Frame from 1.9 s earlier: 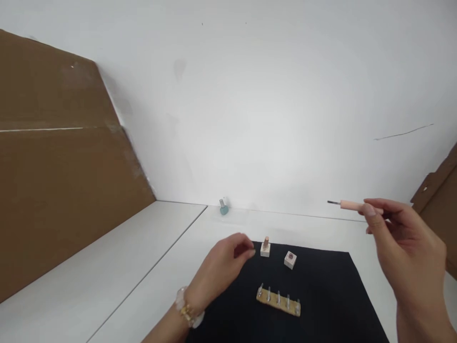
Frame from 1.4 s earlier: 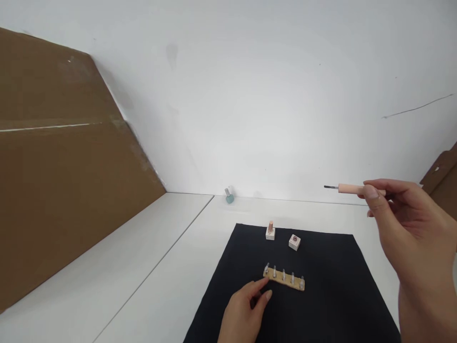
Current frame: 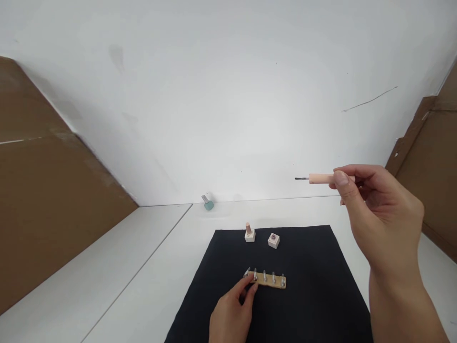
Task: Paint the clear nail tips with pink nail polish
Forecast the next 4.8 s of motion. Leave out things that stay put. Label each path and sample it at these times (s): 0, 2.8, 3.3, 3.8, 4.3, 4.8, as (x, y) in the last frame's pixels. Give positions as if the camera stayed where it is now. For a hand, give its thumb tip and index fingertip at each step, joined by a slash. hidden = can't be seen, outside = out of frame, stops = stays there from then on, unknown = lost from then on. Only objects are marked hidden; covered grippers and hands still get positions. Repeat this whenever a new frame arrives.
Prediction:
pink nail polish brush cap: (323, 178) hidden (286, 204) (289, 199) (291, 193) (289, 199)
clear nail tip on small stand: (256, 276) (249, 198) (251, 199) (253, 201) (253, 201) (245, 195)
left hand: (250, 285)/(255, 280) (265, 213)/(269, 214) unknown

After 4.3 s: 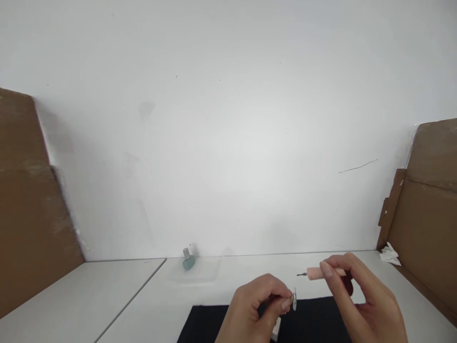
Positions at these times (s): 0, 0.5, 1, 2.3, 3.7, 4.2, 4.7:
pink nail polish brush cap: (318, 273) (318, 282) (311, 292) (319, 268) (318, 296) (315, 284) (321, 279)
clear nail tip on small stand: (293, 299) (289, 294) (289, 292) (294, 301) (300, 313) (296, 304) (295, 305)
left hand: (285, 296)/(292, 311) (297, 294)/(290, 300) (298, 293)/(289, 299) (301, 303)/(291, 308) (300, 317)/(295, 320) (304, 310)/(293, 312) (303, 306)/(294, 311)
right hand: (321, 269)/(318, 283) (323, 268)/(322, 286) (317, 273)/(318, 291) (322, 264)/(321, 277) (317, 275)/(321, 296) (318, 270)/(321, 288) (321, 266)/(323, 282)

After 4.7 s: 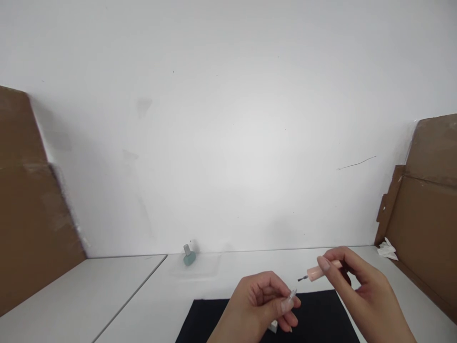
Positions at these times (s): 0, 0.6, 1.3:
pink nail polish brush cap: (318, 272) (315, 270) (313, 292)
right hand: (318, 259)/(320, 275) (315, 261)/(317, 275) (313, 275)/(317, 294)

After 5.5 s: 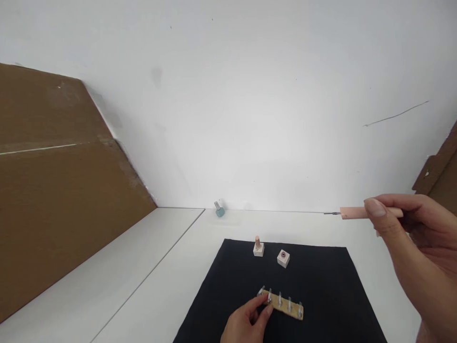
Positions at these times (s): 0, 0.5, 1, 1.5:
pink nail polish brush cap: (358, 212) (361, 213) (357, 214) (345, 218)
clear nail tip on small stand: (270, 296) (271, 299) (269, 287) (267, 271)
right hand: (367, 201)/(368, 207) (376, 200)/(372, 208) (365, 203)/(366, 211) (356, 205)/(355, 204)

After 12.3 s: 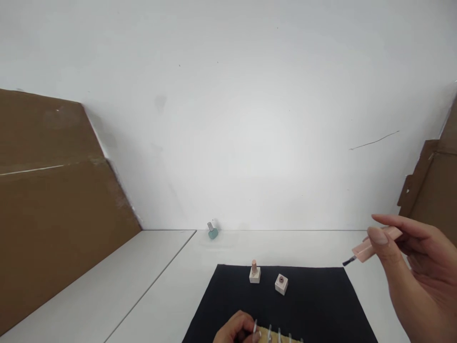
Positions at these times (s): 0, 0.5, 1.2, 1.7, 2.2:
pink nail polish brush cap: (369, 247) (361, 250) (334, 226) (327, 230) (327, 232)
clear nail tip on small stand: hidden hidden (293, 254) (287, 247) (289, 249)
right hand: (373, 218)/(376, 218) (362, 224)/(363, 219) (348, 218)/(340, 223) (338, 217)/(332, 227) (334, 221)/(327, 233)

